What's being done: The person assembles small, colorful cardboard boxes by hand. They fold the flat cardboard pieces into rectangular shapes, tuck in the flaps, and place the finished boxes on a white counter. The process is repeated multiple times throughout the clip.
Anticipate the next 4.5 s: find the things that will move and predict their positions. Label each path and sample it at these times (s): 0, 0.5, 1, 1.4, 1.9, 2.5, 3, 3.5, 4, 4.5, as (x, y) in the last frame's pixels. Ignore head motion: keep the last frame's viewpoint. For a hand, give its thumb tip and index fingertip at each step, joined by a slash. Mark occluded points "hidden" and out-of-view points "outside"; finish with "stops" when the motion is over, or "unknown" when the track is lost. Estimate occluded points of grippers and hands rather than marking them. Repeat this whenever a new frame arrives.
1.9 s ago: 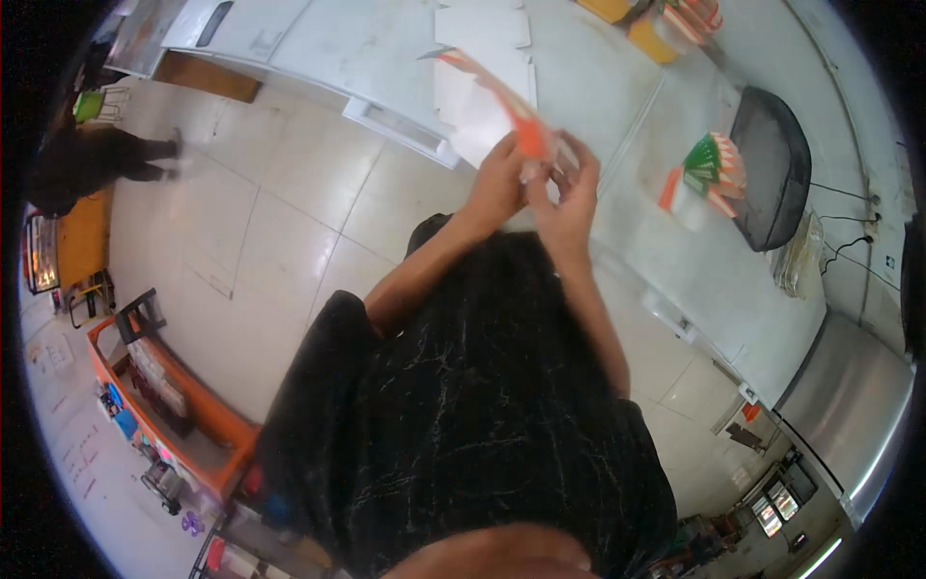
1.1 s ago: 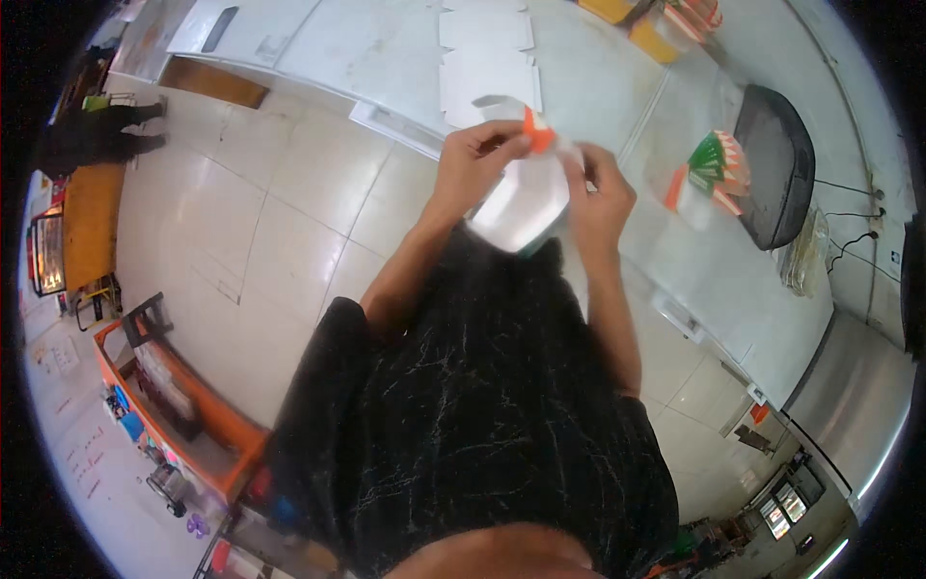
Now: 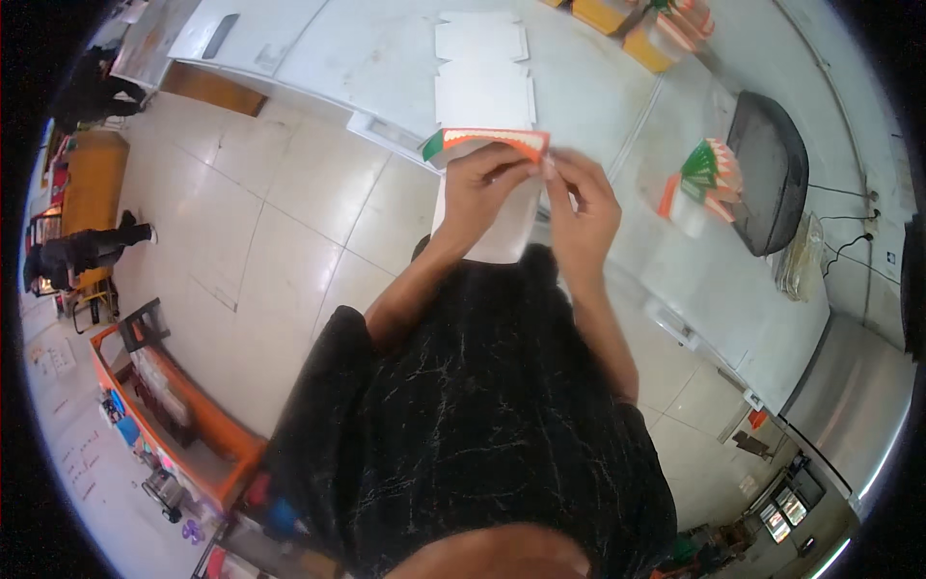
orange, yellow and green cardboard box: (495, 188) (487, 169) (459, 143) (513, 176) (455, 144) (493, 108) (490, 92) (479, 92) (445, 105) (425, 118)
left hand: (529, 169)/(533, 153) (537, 176)/(546, 146) (520, 199)/(537, 188) (520, 170)/(520, 160) (524, 194)/(529, 180) (506, 178)/(507, 176) (500, 172)/(503, 166) (501, 175)/(505, 164) (499, 178)/(503, 165) (488, 178)/(485, 160)
right hand: (550, 171)/(551, 155) (555, 164)/(553, 150) (541, 139)/(553, 102) (566, 140)/(554, 116) (533, 153)/(524, 155) (543, 166)/(540, 172) (522, 177)/(528, 174) (536, 170)/(539, 164) (526, 173)/(531, 169) (502, 176)/(501, 167)

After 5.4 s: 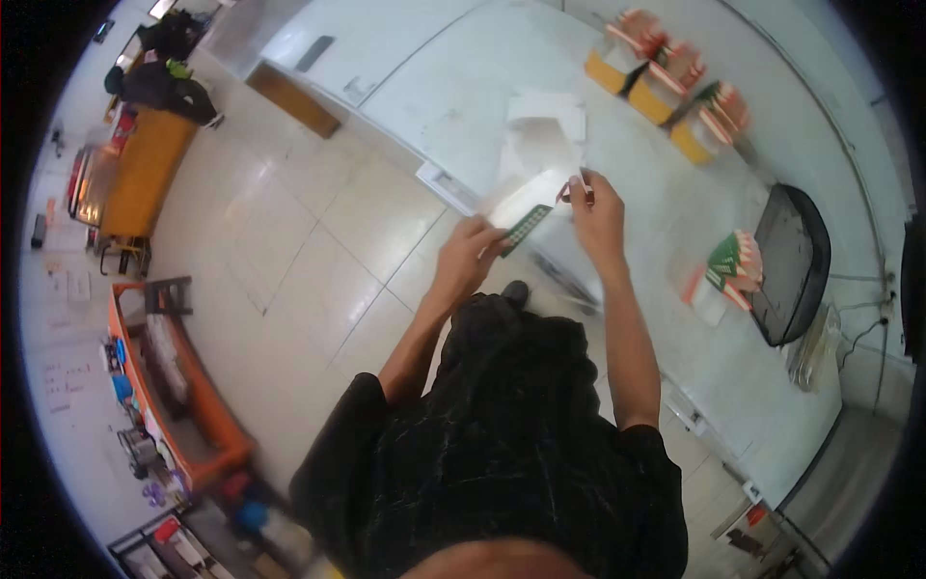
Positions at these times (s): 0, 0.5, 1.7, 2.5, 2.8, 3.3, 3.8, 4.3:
orange, yellow and green cardboard box: (532, 181) (576, 222) (639, 326) (640, 322) (636, 349) (651, 347) stops
left hand: (504, 242)/(503, 234) (586, 268)/(583, 252) (640, 327)/(638, 314) (639, 329)/(635, 322) (643, 338)/(640, 332) (657, 317)/(655, 305) (660, 320)/(658, 308) (659, 328)/(659, 316)
right hand: (575, 179)/(576, 173) (611, 253)/(613, 245) (661, 332)/(661, 326) (654, 341)/(660, 327) (664, 323)/(667, 311) (682, 321)/(684, 310) (688, 321)/(688, 313) (689, 330)/(690, 322)

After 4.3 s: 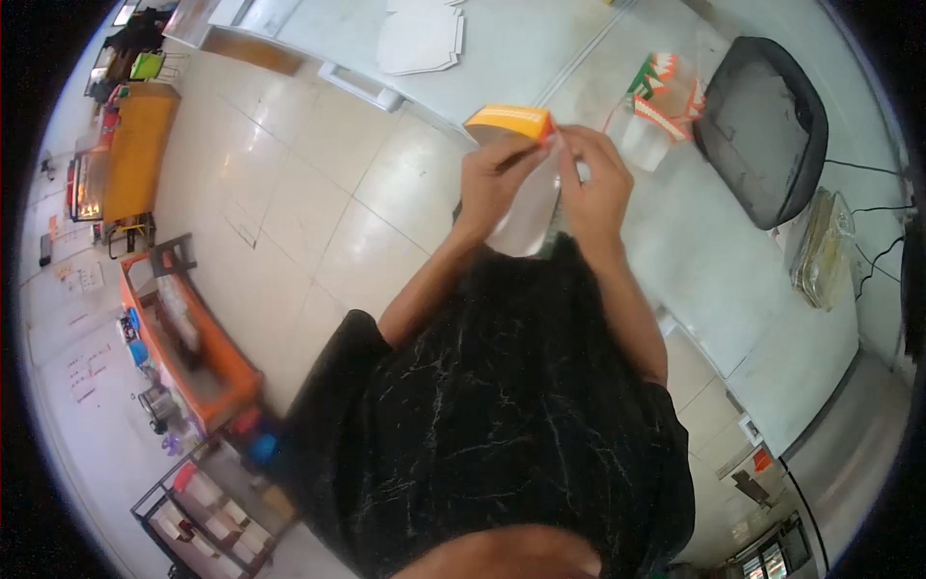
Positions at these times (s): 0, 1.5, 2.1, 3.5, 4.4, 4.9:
orange, yellow and green cardboard box: (527, 181) (524, 165) (527, 169) (504, 155) (512, 125) (562, 199)
left hand: (539, 158)/(539, 144) (530, 163)/(531, 148) (538, 150)/(537, 137) (532, 155)/(529, 140) (524, 151)/(528, 145) (518, 223)/(508, 229)
right hand: (562, 145)/(562, 135) (549, 155)/(553, 150) (563, 134)/(565, 126) (547, 146)/(552, 138) (618, 164)/(607, 133) (622, 118)/(592, 102)

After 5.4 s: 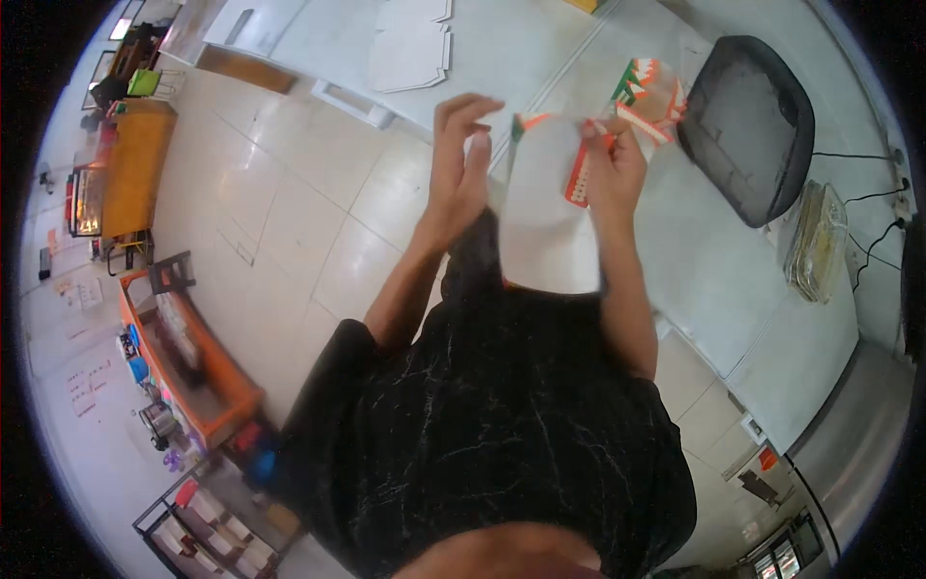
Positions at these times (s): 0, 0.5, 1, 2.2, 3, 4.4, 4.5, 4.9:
orange, yellow and green cardboard box: (550, 203) (548, 193) (586, 190) (639, 132) (645, 110) (633, 127) (631, 127) (640, 130)
left hand: (483, 128)/(506, 127) (488, 114)/(480, 125) (517, 143)/(526, 135) (597, 121)/(597, 126) (614, 92)/(612, 87) (602, 124)/(600, 105) (600, 124)/(599, 105) (610, 133)/(602, 105)
right hand: (586, 124)/(587, 129) (542, 148)/(541, 136) (605, 150)/(600, 139) (652, 147)/(650, 142) (657, 119)/(656, 132) (645, 143)/(654, 143) (639, 143)/(648, 143) (641, 151)/(659, 149)

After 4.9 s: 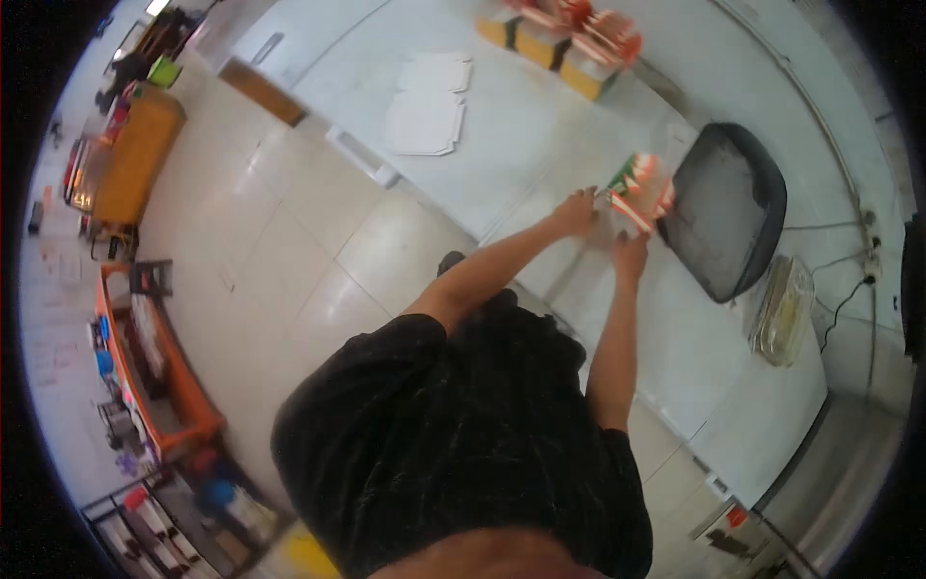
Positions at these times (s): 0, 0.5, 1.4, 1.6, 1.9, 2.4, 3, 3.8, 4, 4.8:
orange, yellow and green cardboard box blank: (430, 101) (430, 101) (432, 104) (428, 101) (428, 99) (434, 96) (497, 145) (521, 168) (511, 132) (509, 185)
left hand: (594, 214)/(589, 188) (437, 158)/(438, 119) (438, 169)/(441, 138) (437, 165)/(439, 137) (432, 164)/(438, 139) (403, 138)/(413, 128) (476, 166)/(474, 155) (480, 197)/(472, 191) (477, 195)/(468, 191) (483, 234)/(471, 207)
right hand: (621, 231)/(637, 230) (623, 275)/(640, 278) (481, 153)/(486, 163) (480, 146)/(481, 161) (464, 127)/(469, 135) (458, 178)/(469, 168) (524, 193)/(554, 184) (528, 213)/(539, 207) (534, 199)/(544, 186) (514, 252)/(509, 245)

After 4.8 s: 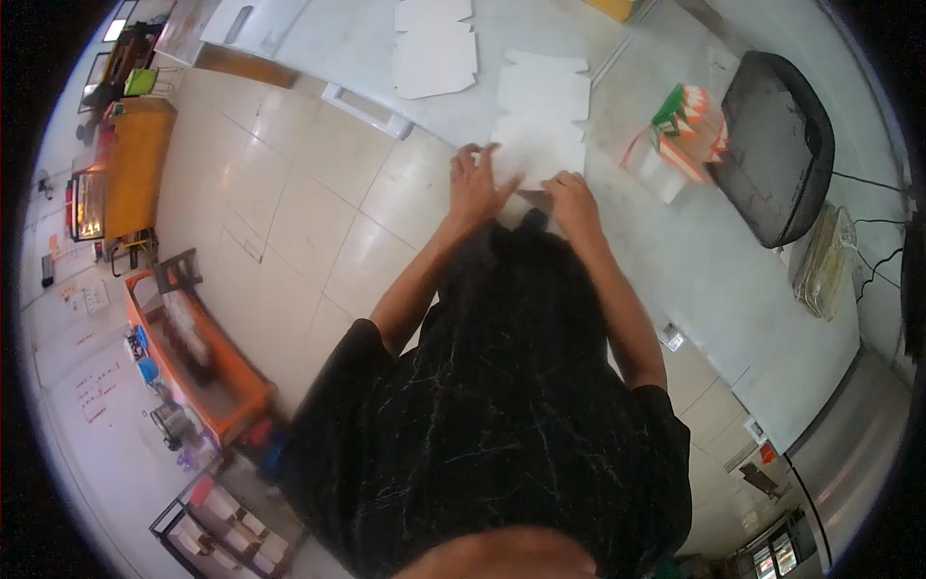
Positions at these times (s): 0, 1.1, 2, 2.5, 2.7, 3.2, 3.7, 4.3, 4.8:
orange, yellow and green cardboard box blank: (541, 123) (545, 167) (558, 161) (553, 195) (552, 203) (566, 179) (569, 176) (561, 227) (572, 207)
left hand: (517, 176)/(499, 149) (500, 230)/(512, 198) (525, 165)/(505, 155) (493, 226)/(508, 216) (494, 237)/(514, 226) (524, 203)/(524, 194) (518, 204)/(520, 190) (510, 244)/(523, 224) (518, 220)/(531, 202)
right hand: (552, 195)/(546, 187) (581, 216)/(558, 199) (576, 187)/(605, 183) (587, 247)/(581, 223) (583, 239)/(569, 220) (581, 215)/(587, 214) (587, 221)/(593, 211) (582, 248)/(587, 223) (588, 245)/(591, 229)

